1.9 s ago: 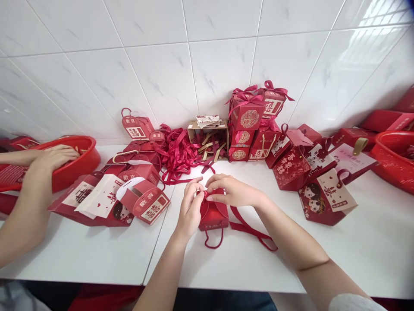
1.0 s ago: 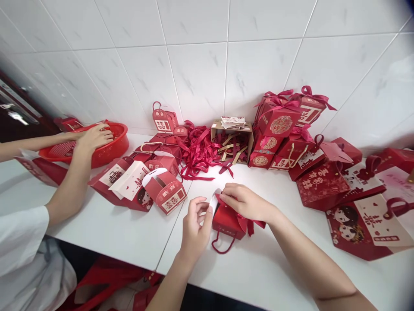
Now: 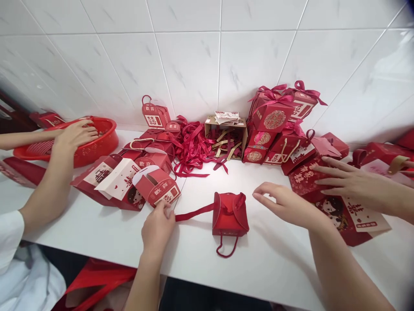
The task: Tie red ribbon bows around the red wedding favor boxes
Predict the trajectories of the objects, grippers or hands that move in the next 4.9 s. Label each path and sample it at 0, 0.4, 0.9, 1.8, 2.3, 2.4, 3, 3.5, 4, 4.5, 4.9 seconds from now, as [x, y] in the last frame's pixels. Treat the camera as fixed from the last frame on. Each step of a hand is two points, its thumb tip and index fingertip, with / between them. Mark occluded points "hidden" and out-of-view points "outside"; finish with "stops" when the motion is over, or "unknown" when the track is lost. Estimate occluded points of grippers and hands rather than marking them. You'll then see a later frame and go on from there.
small red favor box with cord handles: [230, 215] [230, 215] [228, 217] [229, 217] [229, 217] [229, 217] [229, 217] [229, 217] [231, 214] [232, 215] [230, 228]
red satin ribbon: [206, 209] [227, 209] [228, 207] [230, 208] [230, 206] [230, 206] [230, 206] [224, 208] [232, 204] [229, 204] [230, 218]
left hand: [177, 209]/[174, 210] [213, 200]/[209, 214] [211, 206]/[201, 211] [211, 202]/[201, 217] [203, 207]/[202, 209] [202, 208]/[201, 209] [202, 212]/[199, 207] [210, 229]/[208, 242] [204, 219]/[199, 207] [191, 205]/[190, 209] [181, 212]/[184, 204]
right hand: [255, 194]/[250, 195] [245, 201]/[244, 203] [262, 206]/[267, 220] [256, 206]/[250, 214] [284, 160]/[288, 148] [284, 148]/[296, 137] [274, 135]/[290, 126] [265, 208]/[265, 219] [265, 202]/[256, 204] [273, 206]/[271, 207] [271, 215]/[281, 220]

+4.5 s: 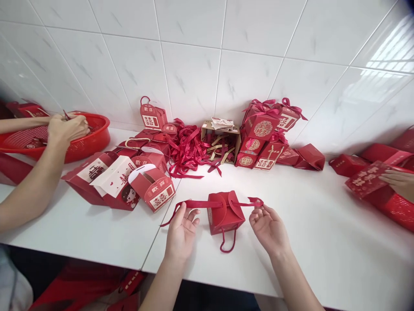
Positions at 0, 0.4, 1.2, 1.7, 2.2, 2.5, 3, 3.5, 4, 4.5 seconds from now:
small red favor box with cord handles: [226, 213] [224, 224] [224, 226] [227, 232] [229, 237] [228, 235] [227, 234] [226, 229] stops
red satin ribbon: [223, 204] [224, 216] [226, 216] [229, 217] [230, 220] [230, 220] [230, 220] [235, 182] [227, 189] [230, 203]
left hand: [188, 204]/[187, 207] [180, 208]/[182, 202] [166, 214]/[165, 211] [187, 174]/[183, 170] [226, 156]/[226, 156] [225, 158]/[222, 155] [227, 156]/[226, 157] [243, 186]/[230, 150] [229, 182]/[229, 171] [195, 195]/[190, 182]
right hand: [262, 206]/[261, 206] [261, 212]/[269, 217] [278, 214]/[277, 211] [303, 180]/[299, 176] [271, 167]/[268, 170] [275, 166]/[270, 170] [275, 165]/[272, 168] [249, 192]/[239, 189] [254, 191]/[234, 193] [289, 204]/[283, 204]

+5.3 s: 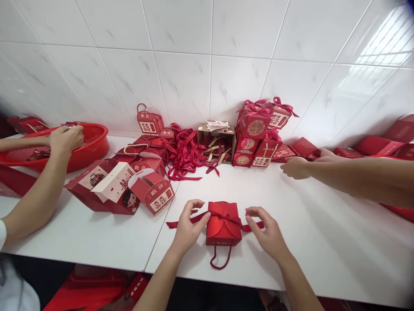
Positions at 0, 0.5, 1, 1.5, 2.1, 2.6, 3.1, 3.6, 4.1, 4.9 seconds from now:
small red favor box with cord handles: [224, 224] [222, 225] [225, 226] [230, 229] [228, 230] [226, 229] [224, 232] [221, 234] stops
red satin ribbon: [224, 218] [223, 220] [226, 221] [237, 219] [229, 213] [226, 212] [221, 215] stops
left hand: [206, 212]/[204, 207] [209, 210]/[204, 218] [206, 215]/[198, 218] [227, 218]/[230, 209] [221, 208]/[216, 194] [211, 210]/[209, 211] [213, 217]/[214, 221] [223, 200]/[217, 201] [215, 220]/[214, 223] [213, 221]/[213, 223]
right hand: [249, 216]/[246, 214] [235, 219]/[245, 233] [246, 218]/[255, 230] [250, 222]/[242, 232] [231, 215]/[224, 217] [234, 212]/[229, 217] [227, 215]/[223, 217] [224, 216]/[225, 228] [225, 218]/[228, 213] [224, 221]/[220, 227]

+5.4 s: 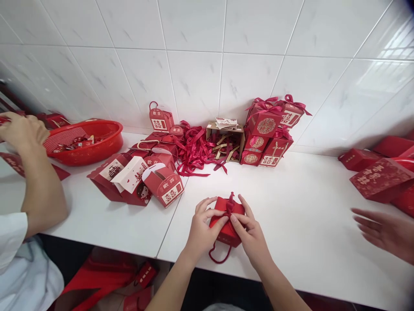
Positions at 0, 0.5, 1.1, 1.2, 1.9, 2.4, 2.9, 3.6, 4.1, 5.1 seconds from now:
small red favor box with cord handles: [227, 222] [227, 228] [226, 229] [227, 229] [226, 229] [224, 230] [223, 230] [224, 231] [224, 230] [227, 230]
red satin ribbon: [230, 210] [231, 219] [229, 217] [230, 217] [229, 223] [229, 227] [231, 223] [232, 224] [233, 228] [236, 224]
left hand: [224, 216]/[226, 216] [223, 219]/[224, 223] [224, 220]/[224, 223] [224, 221]/[223, 223] [223, 223]/[221, 224] [220, 220]/[217, 221] [219, 218]/[223, 211] [225, 232]/[222, 228] [230, 215]/[217, 221] [233, 215]/[224, 221]
right hand: [232, 215]/[223, 217] [240, 211]/[236, 206] [235, 209]/[227, 200] [235, 205]/[225, 201] [234, 216]/[221, 211] [238, 219]/[219, 224] [238, 222]/[219, 230] [238, 224]/[220, 236] [241, 222]/[222, 234] [242, 213]/[243, 216]

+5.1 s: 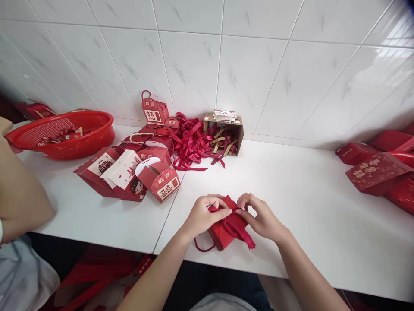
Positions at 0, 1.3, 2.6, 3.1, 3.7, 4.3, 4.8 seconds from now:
small red favor box with cord handles: [226, 225] [225, 226] [223, 229] [219, 231] [254, 172] [256, 137] [256, 137]
red satin ribbon: [234, 219] [231, 218] [225, 219] [220, 225] [256, 164] [259, 131] [259, 131]
left hand: [231, 210]/[223, 217] [229, 220]/[223, 219] [218, 212]/[208, 225] [211, 204]/[210, 219] [186, 219]/[170, 201] [180, 227]/[179, 209] [182, 222]/[183, 211]
right hand: [241, 209]/[242, 211] [241, 202]/[238, 205] [231, 218]/[227, 213] [221, 223]/[222, 226] [262, 161]/[260, 163] [247, 153]/[248, 149] [223, 159]/[223, 154]

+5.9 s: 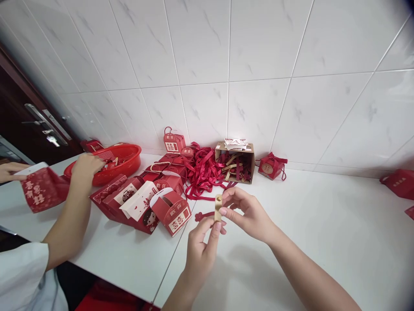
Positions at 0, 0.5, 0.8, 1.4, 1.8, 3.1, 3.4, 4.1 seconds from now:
gold handle strap: [218, 210] [224, 226] [244, 278] [252, 307] [271, 306] [239, 212] [243, 203] [255, 205]
red cartoon favor box with cream flap: [143, 207] [143, 207] [143, 207] [143, 207] [140, 209] [235, 198] [246, 200] [251, 201]
left hand: [218, 223]/[224, 231] [214, 238]/[222, 244] [210, 253]/[218, 237] [231, 287]/[230, 291] [175, 222]/[168, 217] [221, 181]/[220, 182] [235, 185]/[234, 185] [244, 191]/[245, 192]
right hand: [220, 211]/[222, 207] [227, 233]/[220, 224] [238, 260]/[238, 253] [243, 302]/[235, 306] [265, 297]/[259, 281] [245, 210]/[248, 214] [251, 195]/[255, 198] [258, 191]/[266, 192]

